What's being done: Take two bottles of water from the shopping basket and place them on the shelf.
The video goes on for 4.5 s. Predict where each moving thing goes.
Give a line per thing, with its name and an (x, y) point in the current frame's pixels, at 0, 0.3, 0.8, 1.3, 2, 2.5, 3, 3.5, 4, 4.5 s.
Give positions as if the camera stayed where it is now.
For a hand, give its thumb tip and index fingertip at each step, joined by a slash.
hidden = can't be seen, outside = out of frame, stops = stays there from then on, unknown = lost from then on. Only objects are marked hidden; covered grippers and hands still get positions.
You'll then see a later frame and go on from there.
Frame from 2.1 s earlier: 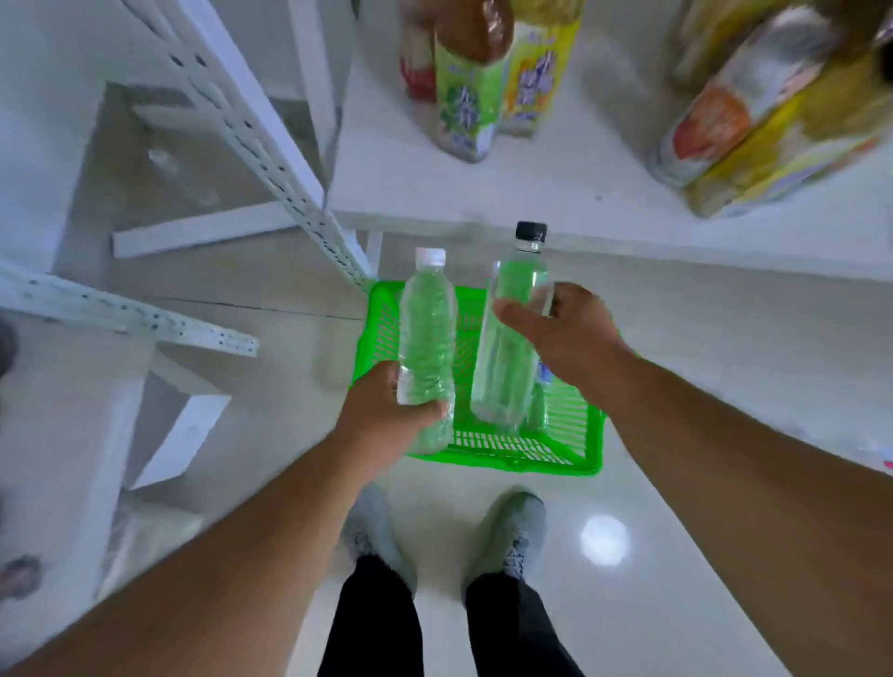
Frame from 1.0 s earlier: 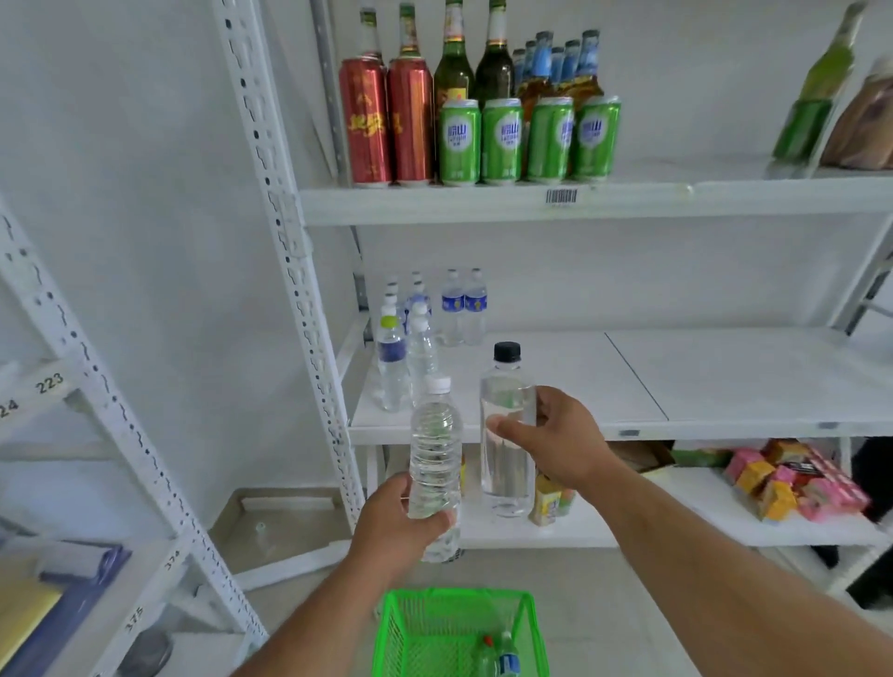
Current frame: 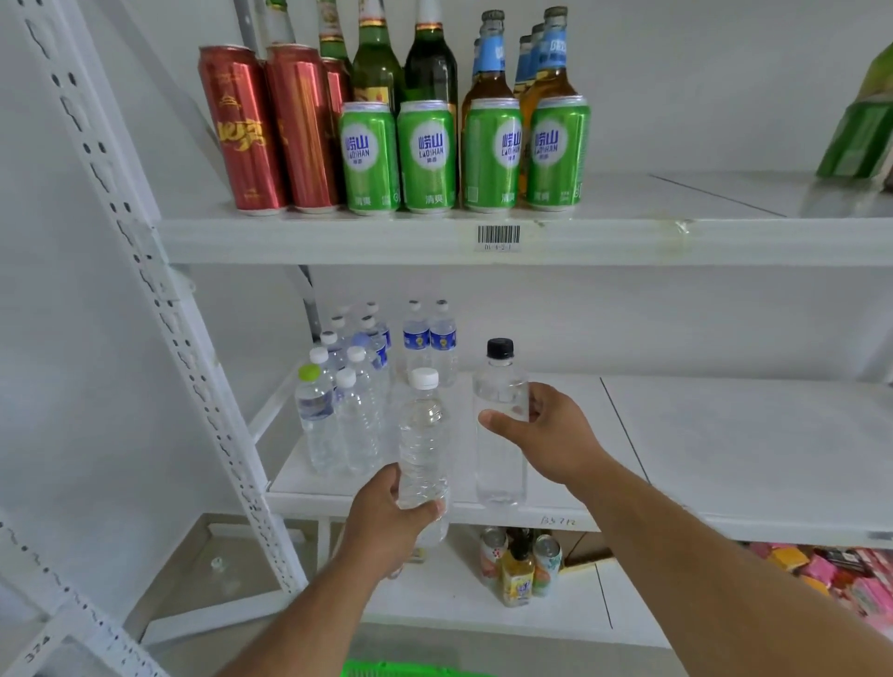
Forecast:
clear ribbed water bottle with white cap: (424, 458) (414, 418) (419, 376) (417, 362) stops
clear water bottle with black cap: (501, 426) (475, 398) (459, 366) (448, 365) stops
left hand: (442, 502)/(426, 479) (427, 455)/(414, 442) (431, 403)/(420, 390) (428, 383)/(417, 374) (427, 385)/(408, 369) (430, 407)/(409, 382) (413, 471)/(413, 424) (427, 607)/(424, 548) outside outside
right hand: (484, 410)/(501, 396) (458, 385)/(473, 378) (446, 360)/(459, 355) (439, 360)/(449, 353) (439, 367)/(453, 354) (438, 389)/(457, 372) (434, 455)/(451, 420) (461, 602)/(478, 550) outside outside

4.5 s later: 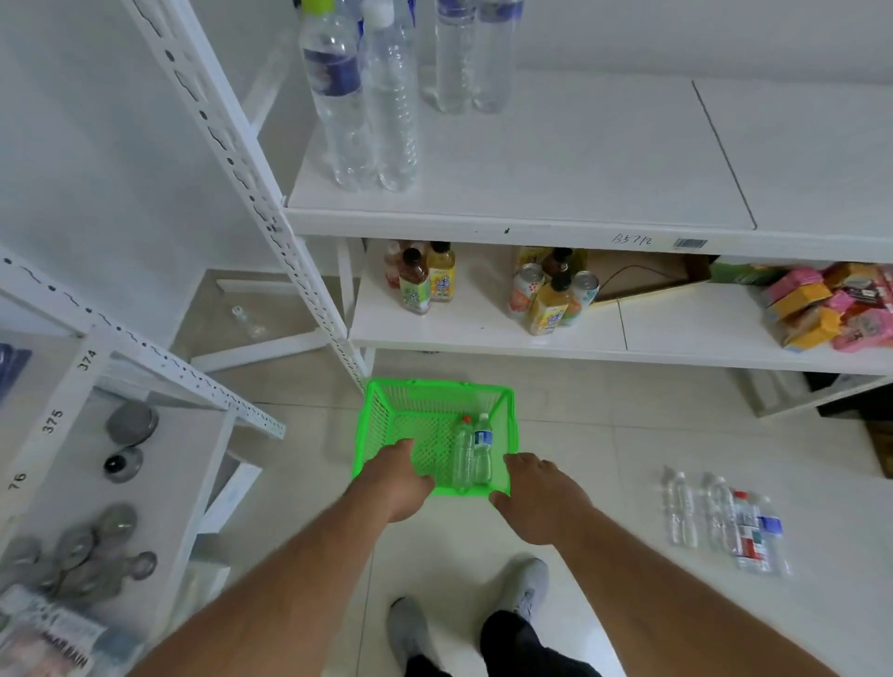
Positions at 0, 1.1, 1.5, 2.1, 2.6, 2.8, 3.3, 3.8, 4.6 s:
clear ribbed water bottle with red cap: (463, 451) (463, 451) (463, 451) (439, 449) (430, 431) (423, 409) (400, 322) (391, 257) (538, 123)
blue-label water bottle with plain white cap: (483, 449) (483, 449) (483, 449) (459, 449) (455, 430) (458, 406) (471, 301) (538, 193) (668, 51)
left hand: (433, 476)/(408, 435) (459, 459)/(443, 449) (465, 462)/(445, 450) (450, 461)/(428, 454) (438, 450)/(430, 444) (432, 433)/(424, 424) (413, 368)/(401, 344) (420, 335)/(395, 277) (562, 192)/(524, 137)
right hand: (492, 489)/(511, 459) (483, 441)/(484, 438) (478, 440)/(485, 436) (451, 433)/(464, 440) (448, 420)/(456, 422) (451, 395)/(461, 395) (454, 289)/(469, 277) (521, 150)/(542, 121) outside

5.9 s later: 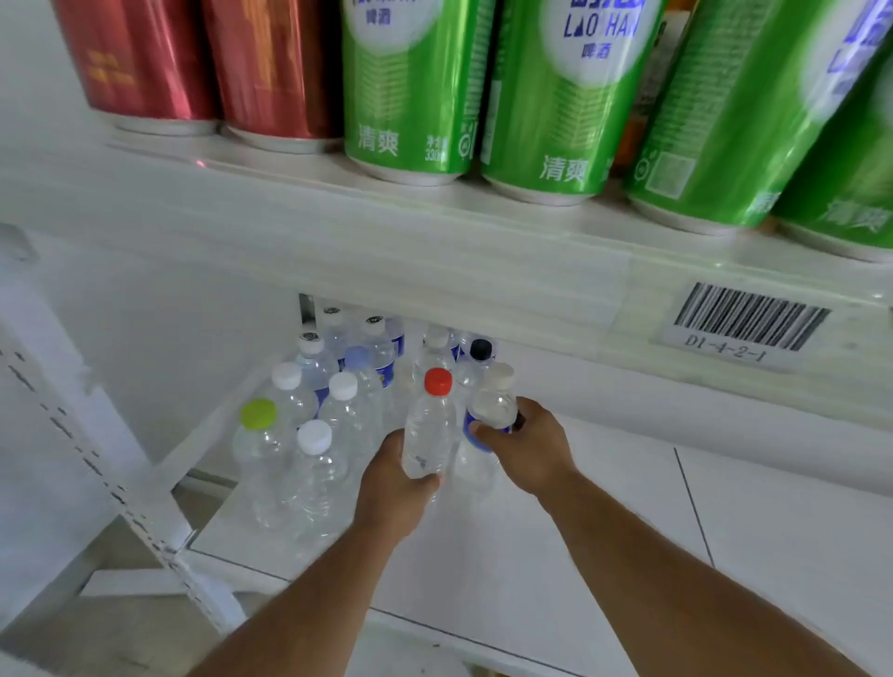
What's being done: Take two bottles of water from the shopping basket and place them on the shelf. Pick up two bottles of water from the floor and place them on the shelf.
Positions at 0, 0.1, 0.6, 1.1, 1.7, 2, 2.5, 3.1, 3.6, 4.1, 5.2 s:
clear ribbed water bottle with red cap: (428, 436) (426, 425) (427, 414) stops
blue-label water bottle with plain white cap: (486, 427) (480, 428) (471, 421) stops
left hand: (443, 477)/(426, 441) (440, 467)/(424, 434) (442, 447)/(417, 413) (437, 462)/(405, 424) (417, 619)/(432, 540) outside/(442, 641) outside outside outside outside outside
right hand: (472, 427)/(490, 415) (466, 428)/(483, 418) (453, 434)/(479, 410) (460, 449)/(487, 427) (447, 590)/(489, 533) outside/(518, 648) outside unknown

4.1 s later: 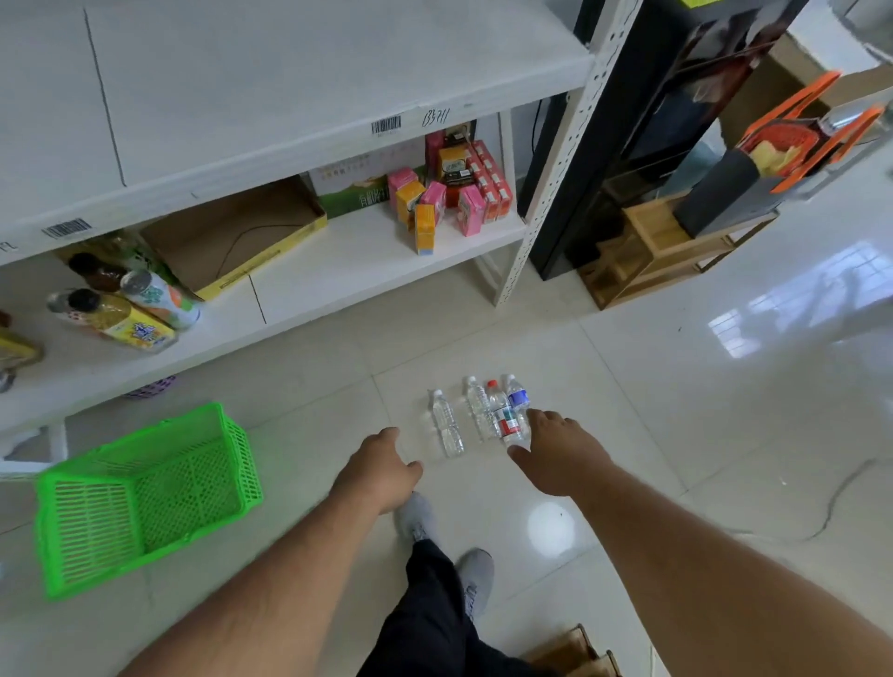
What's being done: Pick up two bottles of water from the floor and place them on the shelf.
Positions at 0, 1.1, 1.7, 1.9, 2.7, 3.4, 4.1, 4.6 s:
clear ribbed water bottle with white cap: (446, 423) (446, 423) (446, 423) (447, 421) (395, 400) (95, 357) outside outside
clear unlabeled water bottle with white cap: (481, 408) (481, 408) (481, 408) (475, 409) (427, 357) (146, 185) outside outside
left hand: (419, 460)/(392, 426) (451, 412)/(424, 410) (463, 428)/(442, 430) (462, 427)/(441, 431) (415, 409)/(405, 408) (185, 378)/(145, 371) outside outside
right hand: (512, 445)/(530, 420) (494, 379)/(504, 377) (476, 400)/(482, 400) (466, 400)/(479, 391) (413, 349)/(426, 348) (53, 144)/(88, 132) unknown

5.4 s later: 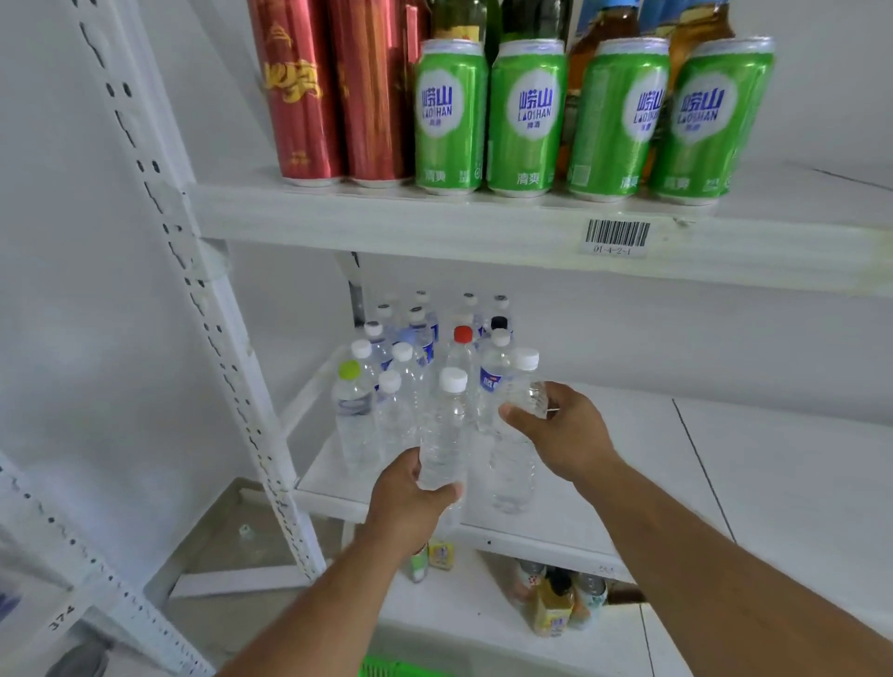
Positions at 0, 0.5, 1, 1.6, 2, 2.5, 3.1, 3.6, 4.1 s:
clear ribbed water bottle with white cap: (445, 449) (452, 420) (460, 404) (459, 403) (458, 405) (458, 405) (458, 405) (458, 405) hidden
clear unlabeled water bottle with white cap: (518, 431) (503, 409) (499, 402) (497, 404) (496, 409) (496, 409) (496, 409) (496, 409) hidden
left hand: (460, 486)/(449, 461) (465, 451)/(453, 434) (475, 429)/(461, 404) (470, 427)/(446, 401) (472, 436)/(436, 406) (479, 508)/(481, 464) outside outside outside
right hand: (503, 405)/(516, 398) (491, 391)/(504, 382) (491, 398)/(498, 387) (493, 410)/(503, 386) (492, 424)/(505, 400) (521, 496)/(556, 460) outside outside unknown

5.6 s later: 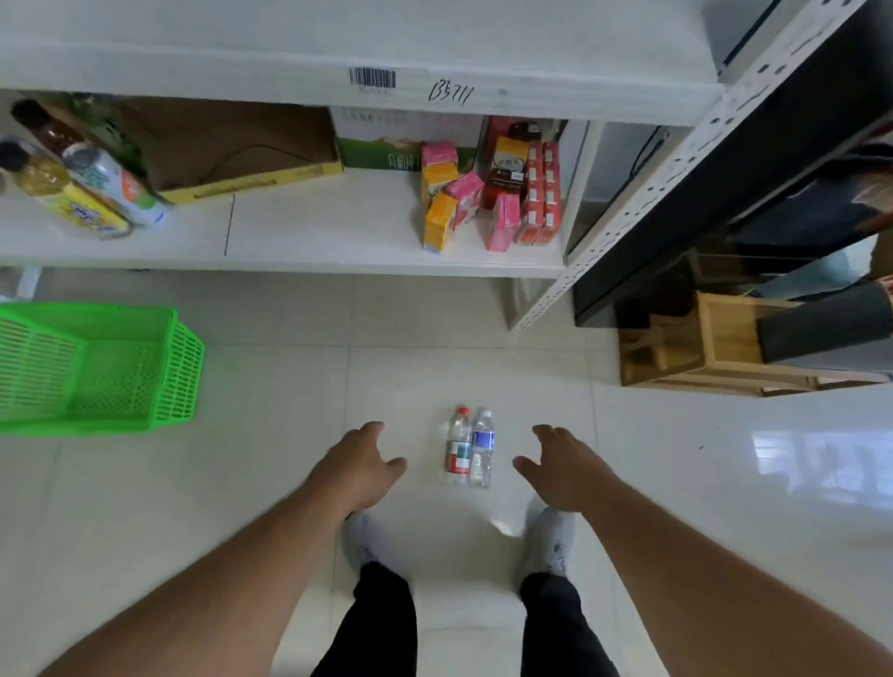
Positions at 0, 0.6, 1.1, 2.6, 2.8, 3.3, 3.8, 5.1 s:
red-capped water bottle with red and white label: (459, 445) (459, 445) (459, 448) outside outside outside outside outside
blue-label water bottle with printed white cap: (483, 448) (483, 448) (481, 448) hidden hidden hidden hidden outside
left hand: (404, 457)/(376, 418) (451, 450)/(422, 438) (472, 462)/(456, 453) outside outside unknown
right hand: (516, 455)/(537, 426) (489, 430)/(502, 423) (477, 430)/(486, 442) unknown

